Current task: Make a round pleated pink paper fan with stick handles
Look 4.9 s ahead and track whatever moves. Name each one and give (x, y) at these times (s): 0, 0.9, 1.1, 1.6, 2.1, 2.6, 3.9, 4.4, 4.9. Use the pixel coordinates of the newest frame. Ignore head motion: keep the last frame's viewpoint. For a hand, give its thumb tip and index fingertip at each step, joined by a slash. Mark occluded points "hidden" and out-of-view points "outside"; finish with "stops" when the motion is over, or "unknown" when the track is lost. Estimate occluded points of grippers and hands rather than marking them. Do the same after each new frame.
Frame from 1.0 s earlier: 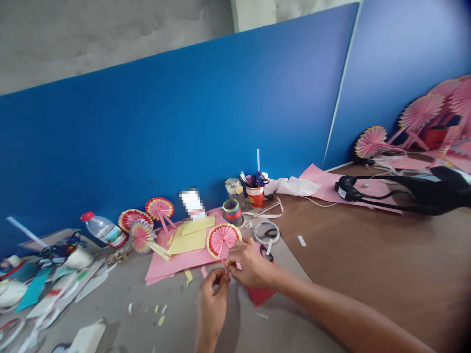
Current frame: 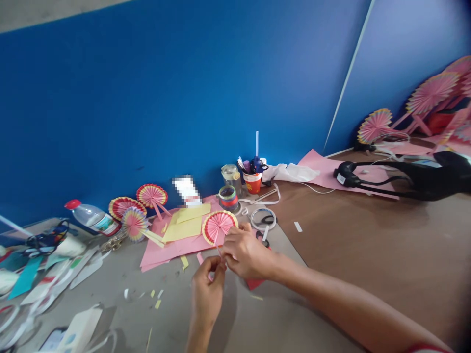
left hand: (225, 260)/(226, 265) (223, 261)/(223, 273) (226, 262)/(227, 269) (219, 258)/(221, 264) (222, 264)/(227, 268) (226, 266)/(224, 277) (221, 257)/(223, 262) (219, 256)/(222, 254) (217, 248)/(221, 244)
right hand: (227, 256)/(230, 261) (227, 257)/(228, 264) (225, 258)/(231, 262) (228, 254)/(227, 260) (227, 259)/(230, 264) (235, 261)/(233, 267) (232, 228)/(231, 230) unknown

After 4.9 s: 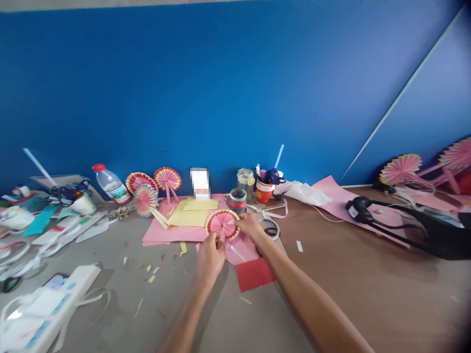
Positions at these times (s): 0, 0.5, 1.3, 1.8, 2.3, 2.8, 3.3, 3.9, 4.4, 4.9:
round pleated pink fan with red and yellow rim: (223, 226) (220, 225) (219, 224) (218, 224) (218, 224) (216, 222) (214, 220) (212, 220) (215, 218) (207, 227)
pink paper handle stick: (222, 240) (218, 238) (219, 240) (218, 241) (218, 242) (219, 245) (219, 247) (220, 246) (219, 245) (215, 254)
left hand: (219, 242)/(223, 240) (215, 243)/(219, 240) (214, 241)/(218, 239) (216, 241)/(220, 235) (218, 241)/(221, 230) (220, 234)/(221, 231) (219, 234)/(219, 236) (221, 232)/(219, 239) (215, 229)/(223, 233) (210, 226)/(214, 225)
right hand: (236, 224)/(238, 222) (233, 222)/(233, 222) (230, 221)/(231, 221) (230, 222)/(231, 222) (229, 223)/(229, 222) (228, 220)/(229, 219) (226, 220)/(228, 218) (225, 221)/(226, 218) (228, 220)/(229, 217) (220, 226)/(222, 222)

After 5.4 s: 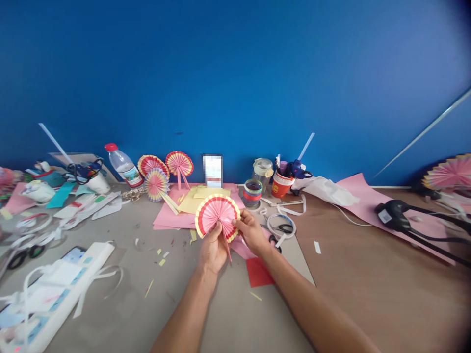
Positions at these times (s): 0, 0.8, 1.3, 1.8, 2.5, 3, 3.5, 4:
round pleated pink fan with red and yellow rim: (218, 218) (228, 216) (229, 219) (228, 218) (228, 217) (232, 215) stops
pink paper handle stick: (227, 248) (218, 255) hidden hidden hidden (233, 242) stops
right hand: (231, 220)/(233, 217) (241, 217)/(242, 213) (232, 223)/(233, 222) (231, 222)/(234, 224) (230, 220)/(234, 223) (234, 216)/(234, 217) stops

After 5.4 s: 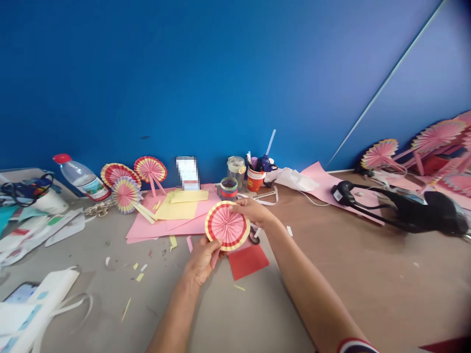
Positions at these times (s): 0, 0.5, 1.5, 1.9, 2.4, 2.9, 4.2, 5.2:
round pleated pink fan with red and yellow rim: (227, 226) (222, 222) (190, 213) (190, 213) (216, 221) (224, 225) (221, 227) (221, 235)
pink paper handle stick: (215, 258) (213, 254) (194, 257) (194, 256) hidden hidden (208, 257) (209, 265)
left hand: (226, 239)/(223, 236) (221, 235)/(219, 232) (196, 225)/(194, 225) (196, 225)/(195, 225) (215, 235)/(214, 231) unknown

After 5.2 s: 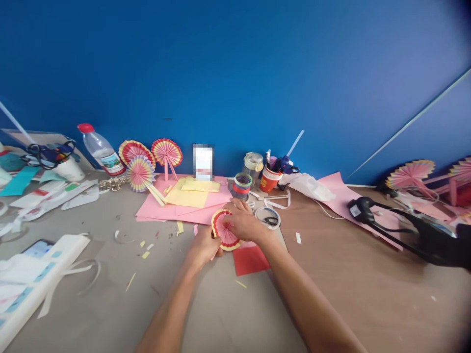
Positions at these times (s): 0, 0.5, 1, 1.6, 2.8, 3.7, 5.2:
round pleated pink fan with red and yellow rim: (228, 228) (227, 229) (228, 229) (226, 230) (210, 200) (218, 201) (217, 203)
pink paper handle stick: (213, 255) (211, 252) (209, 253) (208, 252) (204, 236) (206, 242) (208, 240)
left hand: (222, 242)/(222, 237) (220, 240)/(220, 237) (219, 239)/(220, 238) (217, 238)/(218, 237) (208, 213)/(205, 214) (213, 214)/(214, 215) (214, 217)/(211, 220)
right hand: (231, 224)/(225, 225) (232, 227)/(226, 225) (230, 228)/(227, 227) (230, 227)/(225, 228) (230, 200)/(222, 199) (222, 212)/(223, 215) (222, 211)/(225, 213)

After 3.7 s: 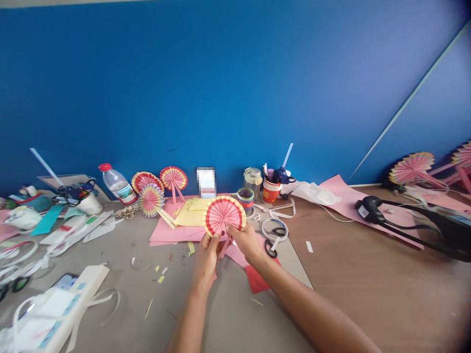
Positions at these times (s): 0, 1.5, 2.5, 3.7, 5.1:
round pleated pink fan with red and yellow rim: (224, 218) (224, 220) (209, 217) (203, 222) (205, 223)
pink paper handle stick: (216, 259) (218, 256) (212, 264) (222, 277) (222, 277)
thin pale pink strip: hidden hidden hidden (236, 261) (234, 249)
left hand: (221, 231)/(223, 232) (223, 234)/(220, 237) (208, 230)/(205, 236) (203, 230)/(200, 236) (226, 259)/(233, 258)
right hand: (229, 229)/(231, 231) (229, 227)/(232, 229) (221, 257)/(214, 264) (227, 251)/(233, 259) (241, 238)/(236, 242)

